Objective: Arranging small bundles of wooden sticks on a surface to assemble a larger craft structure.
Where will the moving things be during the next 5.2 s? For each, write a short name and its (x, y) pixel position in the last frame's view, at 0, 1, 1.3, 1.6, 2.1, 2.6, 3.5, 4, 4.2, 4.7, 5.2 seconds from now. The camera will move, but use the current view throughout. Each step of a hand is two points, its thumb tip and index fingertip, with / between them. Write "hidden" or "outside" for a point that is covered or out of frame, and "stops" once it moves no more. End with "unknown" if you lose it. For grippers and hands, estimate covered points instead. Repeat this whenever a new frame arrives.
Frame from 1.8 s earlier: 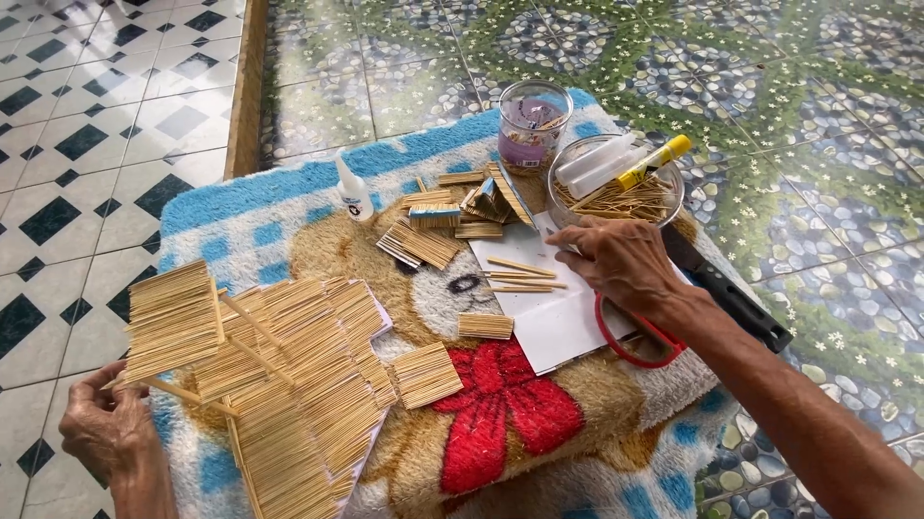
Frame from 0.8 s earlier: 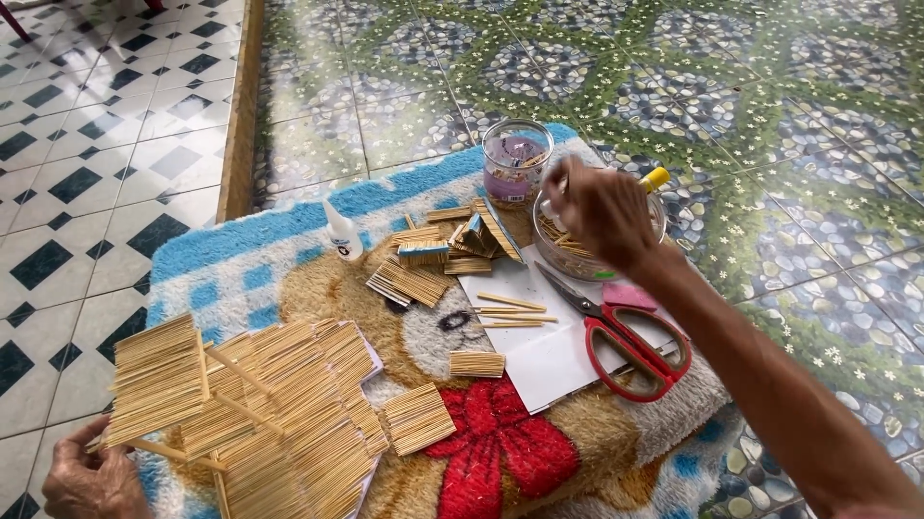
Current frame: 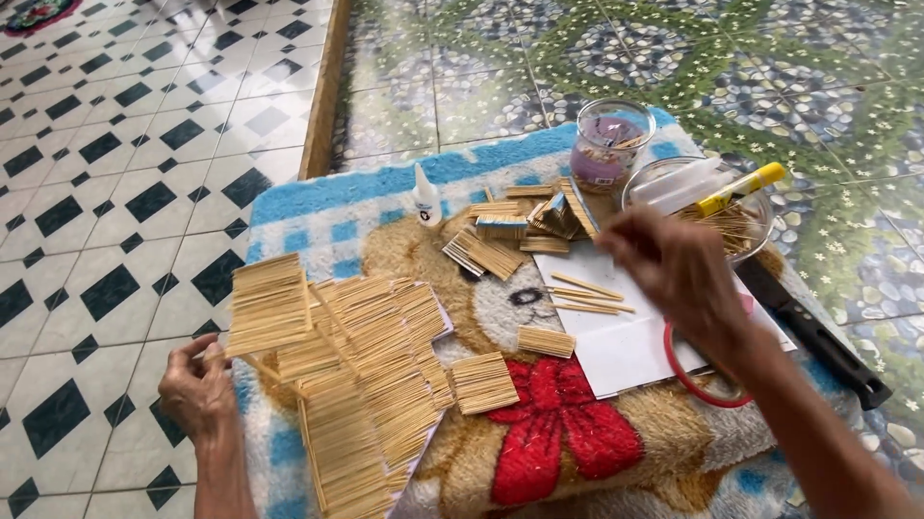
left hand: (213, 348)/(214, 343) (209, 348)/(209, 343) (208, 349)/(211, 343) (207, 350)/(212, 344) (206, 351)/(211, 344) (206, 349)/(211, 343) (210, 346)/(212, 342) (208, 345)/(210, 341) (191, 354)/(194, 341) outside/(206, 502) outside
right hand: (605, 247)/(609, 238) (583, 378)/(583, 371) (580, 381)/(579, 369) (578, 382)/(578, 372) (576, 384)/(575, 369) (577, 383)/(576, 368) (585, 361)/(582, 355) (551, 356)/(552, 339) (548, 365)/(551, 343) (547, 368)/(550, 344) (553, 367)/(558, 346)

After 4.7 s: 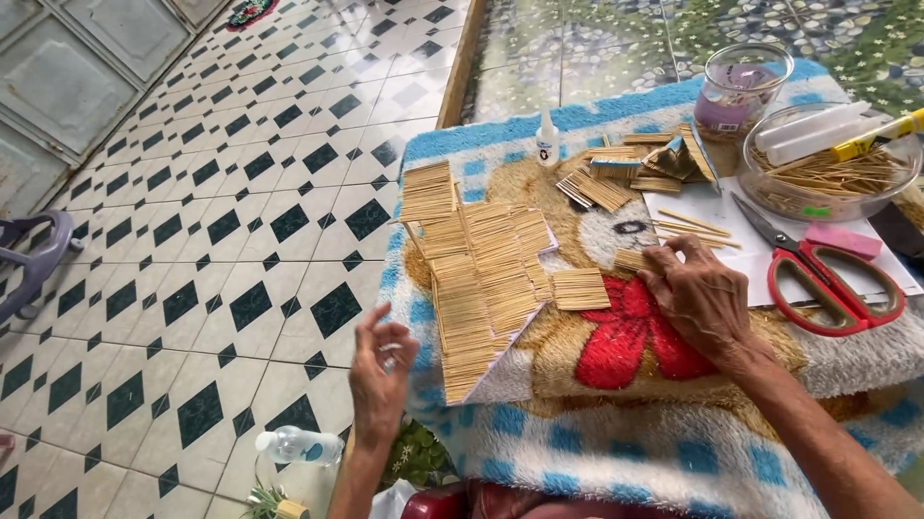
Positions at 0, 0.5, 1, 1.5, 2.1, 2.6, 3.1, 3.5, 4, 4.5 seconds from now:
left hand: (415, 338)/(385, 307) (488, 393)/(421, 327) (481, 395)/(421, 328) (474, 385)/(416, 324) (420, 342)/(408, 322) (378, 297)/(383, 300) (375, 298)/(381, 305) stops

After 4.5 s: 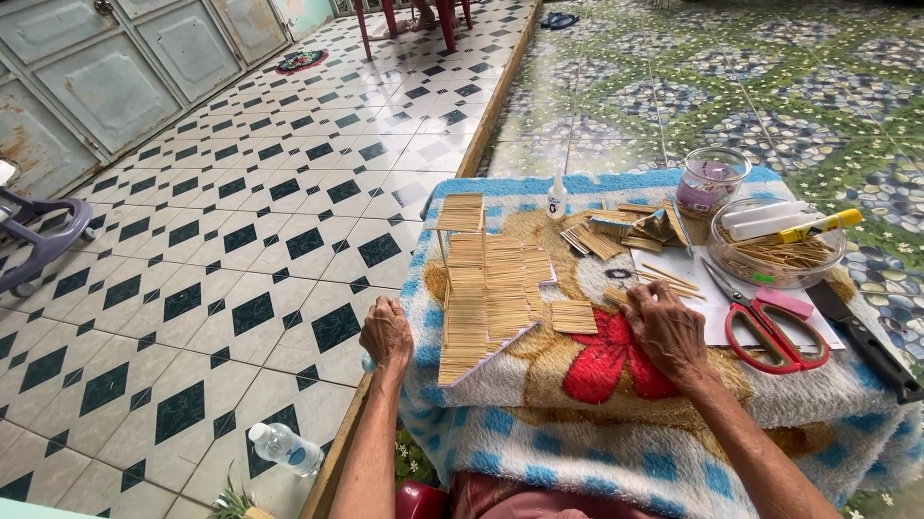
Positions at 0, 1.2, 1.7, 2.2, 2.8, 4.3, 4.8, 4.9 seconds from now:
right hand: (623, 309)/(630, 298) (625, 308)/(632, 297) (625, 306)/(632, 296) (627, 305)/(634, 296) (629, 303)/(636, 295) (591, 309)/(592, 300) (592, 316)/(589, 310) (590, 314)/(587, 308)

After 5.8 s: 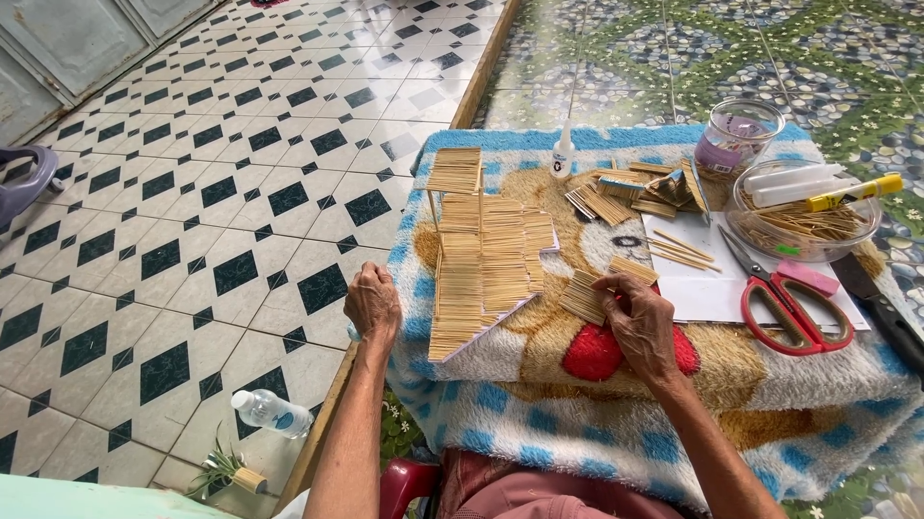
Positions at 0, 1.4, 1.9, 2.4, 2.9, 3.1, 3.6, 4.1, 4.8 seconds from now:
square wooden stick panel with dark backing: (586, 297) (588, 297) (587, 297) (587, 297) (587, 296) (588, 297) (587, 298) (589, 296) (549, 271)
right hand: (598, 292)/(593, 287) (599, 292)/(594, 287) (598, 291)/(593, 287) (597, 292)/(592, 287) (600, 291)/(593, 286) (601, 291)/(594, 286) (600, 292)/(595, 286) (605, 293)/(606, 269) (566, 268)/(568, 266)

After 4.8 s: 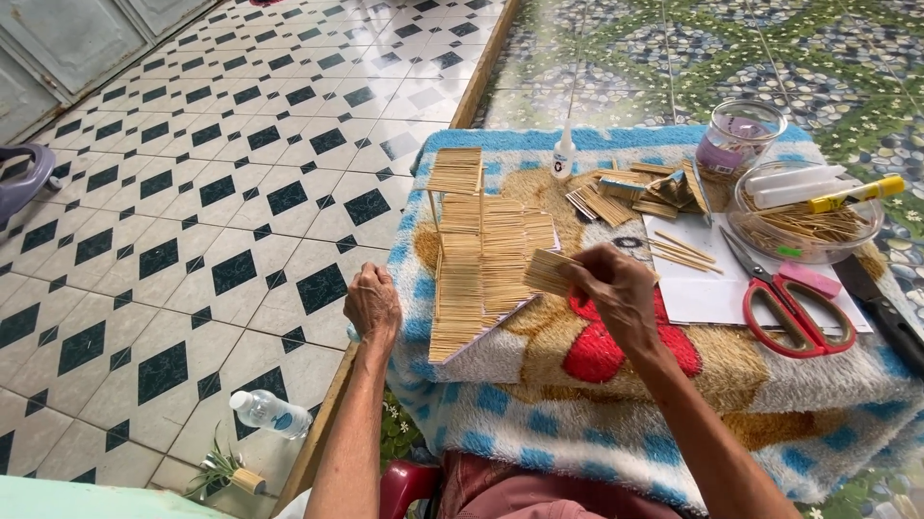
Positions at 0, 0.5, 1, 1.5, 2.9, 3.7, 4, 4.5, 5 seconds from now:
square wooden stick panel with dark backing: (550, 272) (464, 223) (485, 267) (526, 263) (604, 263) (648, 245) (685, 228) (661, 233) (692, 240)
left hand: (380, 269)/(381, 277) (380, 268)/(382, 277) (381, 270)/(382, 278) (473, 297)/(472, 277) (537, 281)/(538, 276) (558, 282)/(555, 281) (569, 279)/(567, 281) (583, 261)/(569, 254) (579, 282)/(574, 275)
right hand: (567, 270)/(569, 268) (489, 220)/(496, 201) (510, 267)/(515, 250) (529, 279)/(541, 251) (572, 277)/(572, 272) (615, 265)/(617, 263) (643, 251)/(643, 253) (615, 262)/(610, 260) (607, 281)/(612, 264)

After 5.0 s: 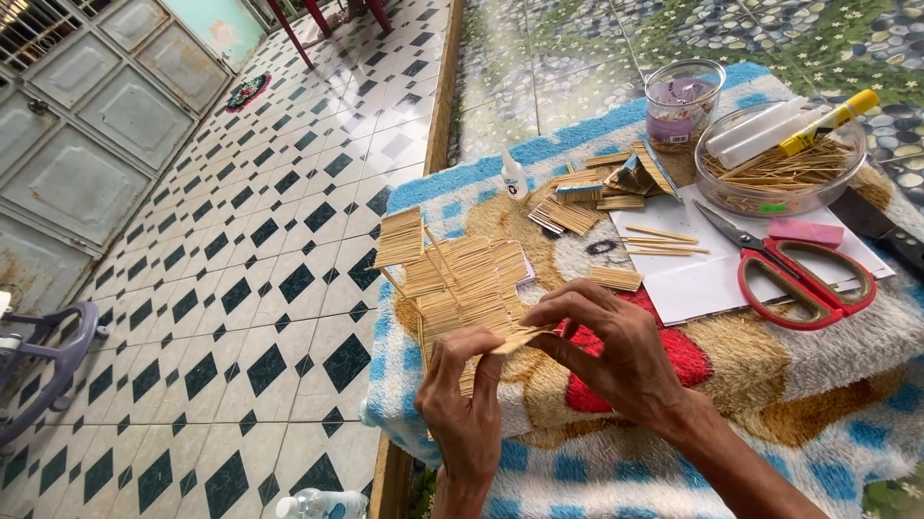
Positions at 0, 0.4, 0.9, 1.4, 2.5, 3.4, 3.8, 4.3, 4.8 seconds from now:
large wooden stick craft structure: (461, 288) (461, 288) (461, 288) (461, 288) (461, 288) (457, 308) (460, 311) stops
square wooden stick panel with dark backing: (518, 337) (497, 364) (515, 339) (543, 321) (515, 319) stops
left hand: (504, 347)/(497, 340) (483, 374)/(485, 372) (461, 369)/(471, 335) (433, 345)/(423, 321) (417, 393)/(413, 368) (422, 409)/(414, 373) (432, 409)/(423, 378) (454, 418)/(439, 382) (464, 413)/(456, 378)
right hand: (530, 339)/(528, 321) (540, 334)/(533, 319) (547, 341)/(537, 311) (578, 316)/(566, 295) (539, 325)/(535, 307) (554, 283)/(550, 281) (534, 330)/(526, 286) (532, 339)/(514, 294) (526, 325)/(515, 296)

